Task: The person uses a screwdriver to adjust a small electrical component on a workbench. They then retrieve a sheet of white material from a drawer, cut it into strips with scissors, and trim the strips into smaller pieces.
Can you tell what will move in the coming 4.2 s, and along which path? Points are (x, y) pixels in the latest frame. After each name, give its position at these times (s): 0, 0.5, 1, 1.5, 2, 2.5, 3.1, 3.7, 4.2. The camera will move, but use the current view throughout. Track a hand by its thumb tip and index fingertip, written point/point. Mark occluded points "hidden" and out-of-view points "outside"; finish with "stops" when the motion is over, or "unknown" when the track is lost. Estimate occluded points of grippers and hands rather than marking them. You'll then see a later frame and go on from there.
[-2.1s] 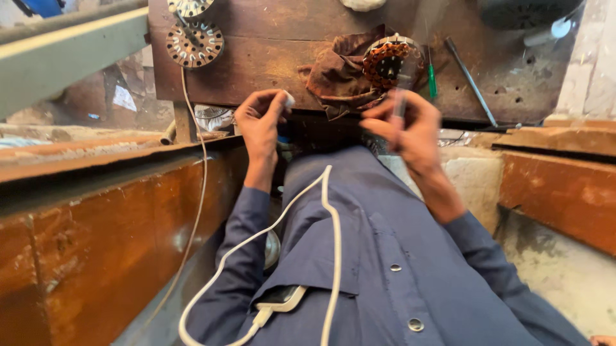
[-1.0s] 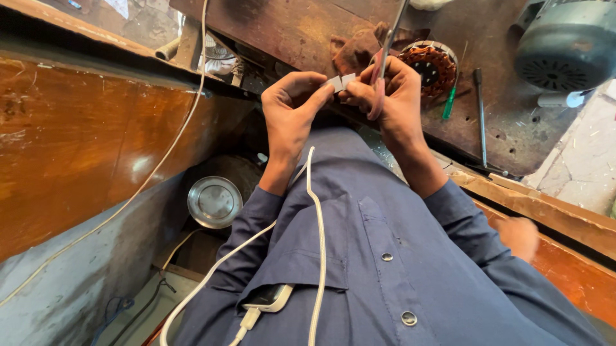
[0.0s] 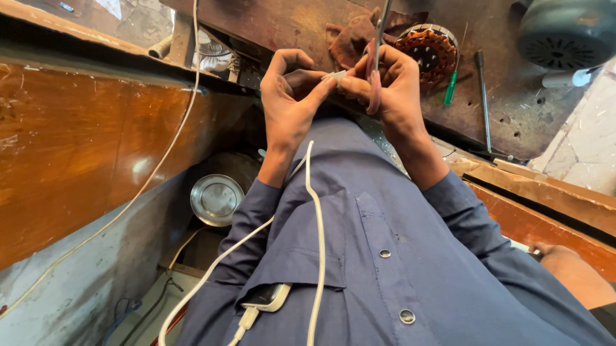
scissors with reddish-pink handles: (378, 40) (390, 37) (395, 34) (392, 38) (394, 39) (391, 46) (386, 48) (377, 47) (356, 47)
small white piece of insulation paper: (335, 76) (342, 73) (345, 66) (344, 70) (344, 72) (338, 81) (337, 83) (335, 80) (327, 90)
left hand: (331, 79)/(314, 63) (331, 77)/(330, 60) (335, 74)/(333, 60) (334, 78)/(337, 67) (340, 84)/(343, 64) (331, 84)/(336, 72) (329, 82)/(332, 73) (328, 81)/(330, 71) (320, 90)/(322, 83)
right hand: (342, 82)/(358, 72) (352, 73)/(367, 64) (353, 68)/(369, 64) (348, 76)/(365, 68) (349, 77)/(363, 67) (347, 83)/(362, 73) (343, 90)/(360, 76) (338, 89)/(353, 78) (326, 98)/(345, 83)

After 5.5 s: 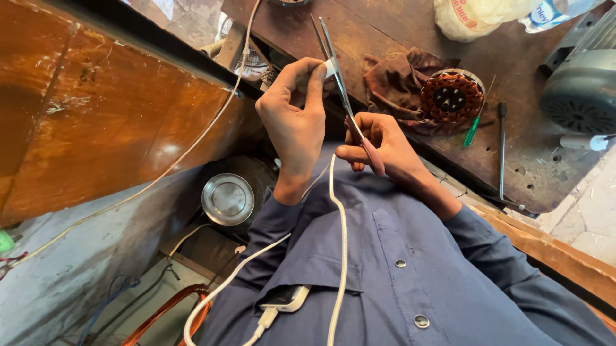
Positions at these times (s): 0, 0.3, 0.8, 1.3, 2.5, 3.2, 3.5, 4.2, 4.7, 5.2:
scissors with reddish-pink handles: (345, 98) (344, 98) (345, 98) (346, 95) (336, 97) (363, 64) (370, 64) (331, 114) stops
small white piece of insulation paper: (330, 67) (331, 69) (330, 69) (332, 69) (306, 96) (318, 108) (321, 98) (307, 93) stops
left hand: (321, 66)/(321, 65) (322, 67)/(322, 65) (322, 66)/(323, 66) (323, 66)/(324, 66) (300, 92)/(304, 90) (323, 111)/(319, 101) (320, 103)/(322, 99) (305, 91)/(307, 89) stops
right hand: (339, 152)/(351, 143) (338, 153)/(353, 145) (340, 150)/(354, 146) (341, 147)/(353, 142) (330, 148)/(344, 139) (328, 109)/(343, 99) (331, 102)/(344, 92) (337, 162)/(339, 150) (334, 160)/(341, 150) (331, 162)/(346, 154)

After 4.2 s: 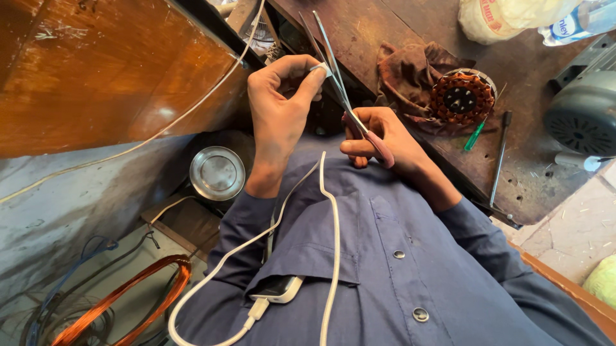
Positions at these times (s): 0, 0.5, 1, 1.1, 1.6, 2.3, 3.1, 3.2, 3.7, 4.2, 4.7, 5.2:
scissors with reddish-pink handles: (343, 96) (341, 96) (339, 98) (339, 98) (337, 99) (402, 60) (455, 62) (425, 71) (382, 99) (379, 99) (372, 101) (367, 102)
small white piece of insulation paper: (322, 69) (320, 67) (319, 68) (319, 69) (316, 72) (350, 104) (387, 84) (381, 76) (378, 68) (376, 68) (367, 71) (359, 73)
left hand: (321, 67)/(323, 65) (319, 65)/(320, 64) (319, 67)/(319, 68) (318, 66)/(319, 67) (316, 70)/(317, 70) (349, 104)/(349, 99) (384, 83)/(384, 80) (379, 76)/(378, 74) (376, 65)/(377, 66) (374, 67)/(374, 67) (365, 69)/(366, 70) (358, 71)/(359, 73)
right hand: (341, 147)/(345, 135) (339, 145)/(346, 136) (335, 146)/(351, 140) (335, 147)/(351, 141) (333, 150)/(354, 146) (360, 104)/(379, 84) (392, 96)/(406, 96) (384, 115)/(396, 107) (368, 153)/(375, 139) (362, 149)/(375, 146) (356, 151)/(376, 152) (353, 153)/(374, 153)

